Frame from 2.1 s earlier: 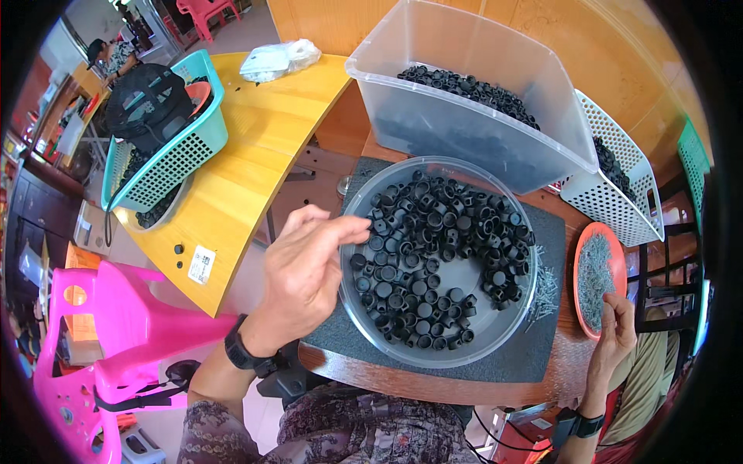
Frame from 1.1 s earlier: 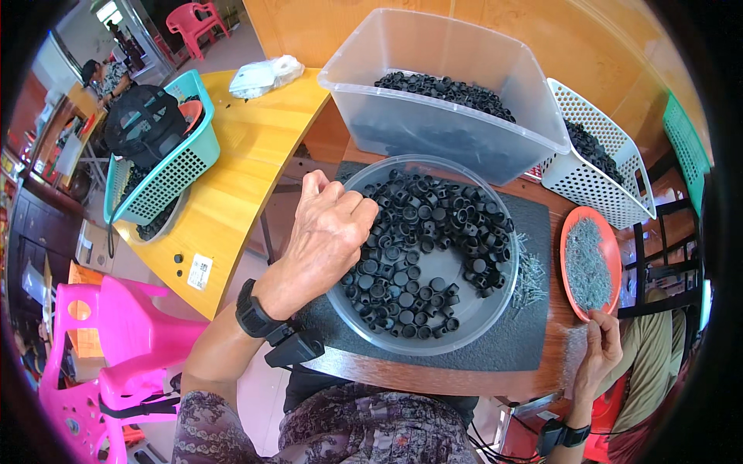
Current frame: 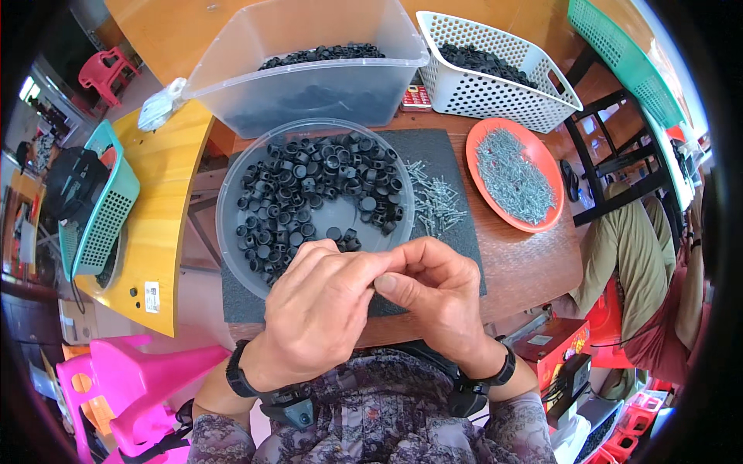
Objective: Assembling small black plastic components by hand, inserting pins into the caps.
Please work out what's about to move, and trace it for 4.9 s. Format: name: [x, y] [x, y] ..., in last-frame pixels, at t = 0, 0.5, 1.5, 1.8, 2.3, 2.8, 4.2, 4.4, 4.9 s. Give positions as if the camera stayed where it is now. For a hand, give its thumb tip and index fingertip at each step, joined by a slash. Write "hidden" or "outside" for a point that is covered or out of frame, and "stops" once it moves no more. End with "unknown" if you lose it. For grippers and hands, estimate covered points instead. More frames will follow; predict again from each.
small black plastic plunger: hidden [382, 286] [382, 298] [382, 298] [374, 293] [369, 289] [347, 285] [333, 282] [330, 272]
small metal spring: hidden hidden hidden hidden hidden [382, 287] [361, 285] [347, 282] [344, 270]
left hand: [360, 283]/[381, 254] [381, 297]/[377, 267] [382, 308]/[379, 285] [381, 308]/[380, 285] [374, 300]/[365, 278] [364, 299]/[365, 274] [349, 296]/[346, 270] [333, 289]/[328, 271] [328, 280]/[326, 263]
right hand: [383, 278]/[381, 264] [397, 289]/[400, 276] [441, 248]/[451, 240] [441, 246]/[446, 235] [450, 247]/[454, 239] [391, 292]/[399, 277] [395, 239]/[392, 211] [381, 218]/[380, 201] [377, 252]/[378, 221]

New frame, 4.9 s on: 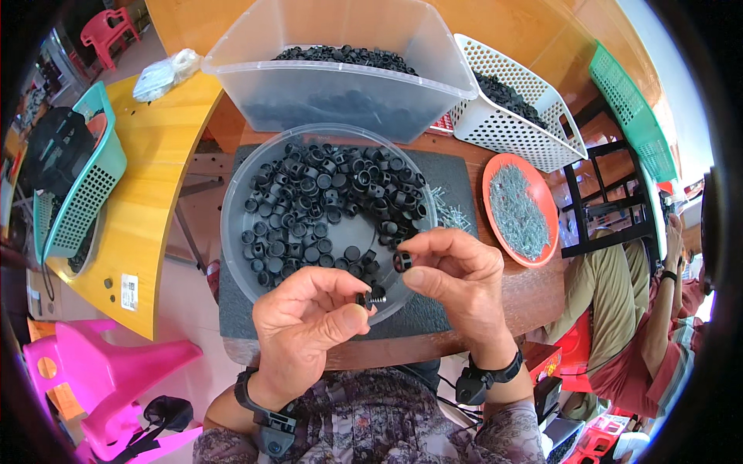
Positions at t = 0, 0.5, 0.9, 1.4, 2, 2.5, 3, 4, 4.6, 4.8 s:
small black plastic plunger: [363, 300] [386, 305] [393, 307] [391, 306] [396, 308] [403, 312] [404, 317] [415, 320] stops
small metal spring: [378, 299] [398, 307] hidden hidden hidden hidden hidden hidden hidden hidden
black plastic cap: [403, 261] [410, 293] [407, 297] [405, 300] [409, 300] [415, 303] [416, 307] [424, 307] stops
left hand: [366, 311]/[354, 288] [388, 318]/[372, 291] [396, 320]/[382, 294] [399, 316]/[384, 296] [402, 320]/[388, 300] [410, 322]/[397, 304] [411, 327]/[398, 308] [419, 330]/[407, 310] stops
right hand: [404, 279]/[407, 248] [417, 306]/[410, 273] [412, 312]/[409, 277] [409, 314]/[410, 279] [412, 316]/[410, 282] [422, 317]/[419, 285] [427, 318]/[424, 288] [433, 314]/[427, 290] stops

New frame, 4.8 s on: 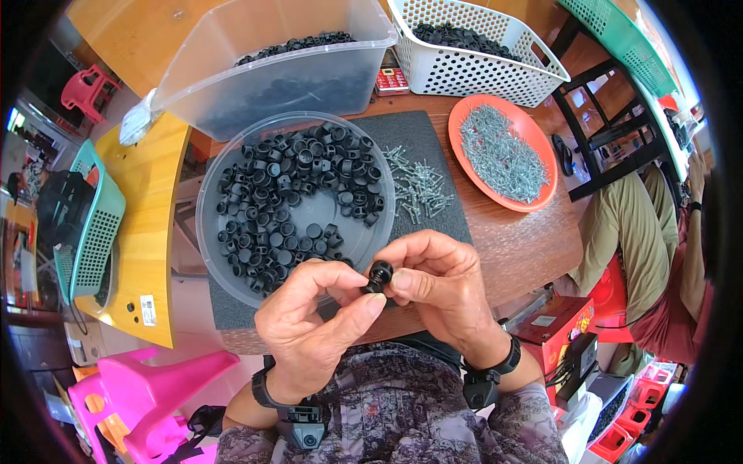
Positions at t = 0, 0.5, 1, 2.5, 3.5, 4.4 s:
small black plastic plunger: [371, 288] [372, 288] [379, 290] [388, 286] [397, 295] [406, 265]
black plastic cap: [381, 273] [380, 276] [385, 281] [395, 285] [402, 293] [411, 264]
left hand: [375, 299]/[357, 278] [382, 295]/[358, 272] [388, 301]/[370, 262] [407, 301]/[380, 281] [404, 298]/[386, 292] [404, 300]/[392, 273]
right hand: [395, 280]/[385, 255] [393, 281]/[381, 262] [395, 284]/[390, 266] [403, 286]/[399, 277] [404, 309]/[405, 285] [430, 253]/[406, 264]

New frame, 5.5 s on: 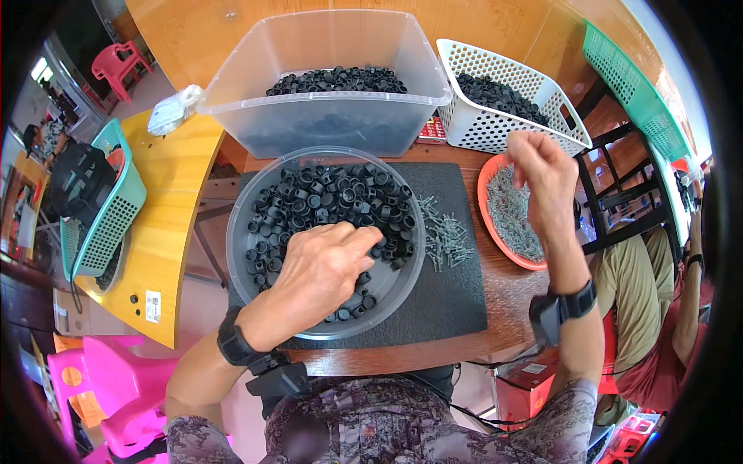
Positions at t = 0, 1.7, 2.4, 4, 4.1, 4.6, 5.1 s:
small black plastic plunger: hidden [372, 316] [385, 325] [347, 306] [346, 305] [335, 298] [359, 298]
left hand: [364, 260]/[373, 238] [371, 326]/[373, 300] [384, 337]/[385, 312] [348, 317]/[348, 293] [347, 316]/[346, 291] [339, 307]/[331, 284] [357, 305]/[356, 283]
right hand: [515, 142]/[510, 143] [454, 307]/[453, 290] [445, 272]/[452, 272] [417, 282]/[412, 270] [418, 273]/[410, 263] [401, 266]/[397, 257] [387, 303]/[397, 286]

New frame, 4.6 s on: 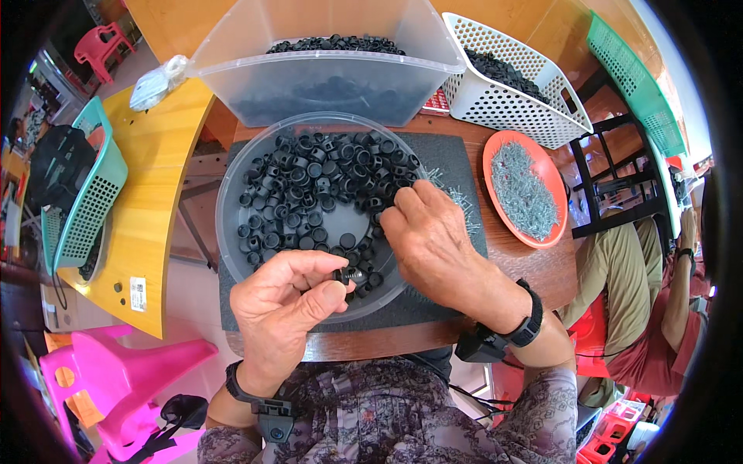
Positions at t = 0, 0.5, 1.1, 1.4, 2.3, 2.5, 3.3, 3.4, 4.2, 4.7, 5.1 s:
small black plastic plunger: [341, 276] [368, 276] [382, 281] [387, 284] [401, 291] [403, 290] [405, 296] [406, 297] [409, 301] [411, 300] [419, 313]
small metal spring: [356, 276] [380, 274] [393, 280] [400, 284] hidden hidden hidden hidden hidden hidden hidden
black plastic cap: hidden [389, 265] [401, 282] [413, 281] [415, 285] [416, 283] [413, 290] [412, 292] [415, 299] [418, 300] [426, 312]
left hand: [347, 287]/[335, 261] [367, 284]/[363, 259] [378, 290]/[376, 263] [389, 297]/[383, 269] [404, 301]/[395, 276] [405, 299]/[399, 278] [412, 307]/[401, 275] [413, 309]/[403, 274] [415, 315]/[412, 285] [432, 318]/[402, 296] [433, 325]/[415, 308]
right hand: [404, 240]/[401, 231] [395, 280]/[408, 261] [403, 298]/[408, 269] [416, 298]/[415, 266] [425, 293]/[418, 263] [424, 291]/[418, 261] [424, 293]/[421, 277] [424, 294]/[421, 280] [422, 299]/[421, 288] [424, 302]/[425, 293] [429, 326]/[435, 302]

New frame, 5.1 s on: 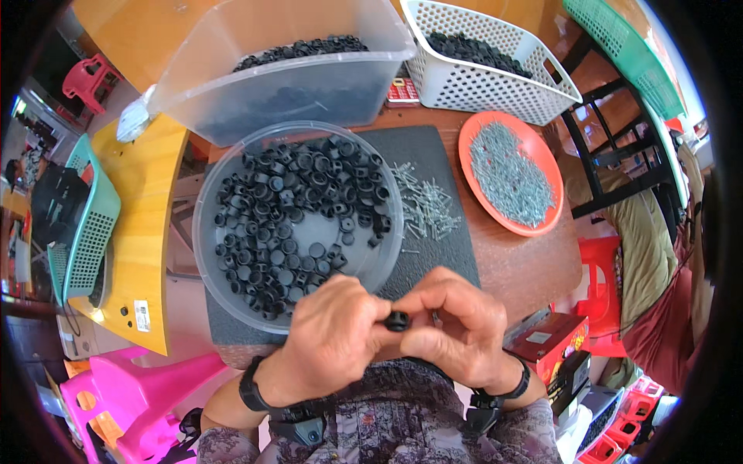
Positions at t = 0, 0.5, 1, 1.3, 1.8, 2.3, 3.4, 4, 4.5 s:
small black plastic plunger: [390, 321] [460, 224] hidden hidden hidden hidden hidden hidden hidden
black plastic cap: [397, 320] [462, 223] hidden hidden hidden hidden hidden hidden hidden
small black plastic plunger: hidden hidden hidden [341, 236] [344, 288] [342, 303] [335, 299] [341, 297] [350, 305]
small metal spring: hidden hidden hidden hidden hidden hidden hidden [397, 288] [365, 303]
left hand: [409, 333]/[384, 316] [344, 267]/[340, 249] [357, 245]/[343, 240] [347, 249]/[336, 238] [334, 291]/[341, 272] [332, 309]/[340, 287] [324, 302]/[333, 285] [330, 306]/[340, 282] [340, 314]/[347, 286]
right hand: [401, 334]/[405, 309] [458, 231]/[459, 214] [498, 56]/[503, 45] [477, 116]/[476, 98] [378, 299]/[375, 278] [428, 259]/[428, 249] [433, 266]/[435, 265] [406, 293]/[410, 278] [377, 307]/[381, 297]

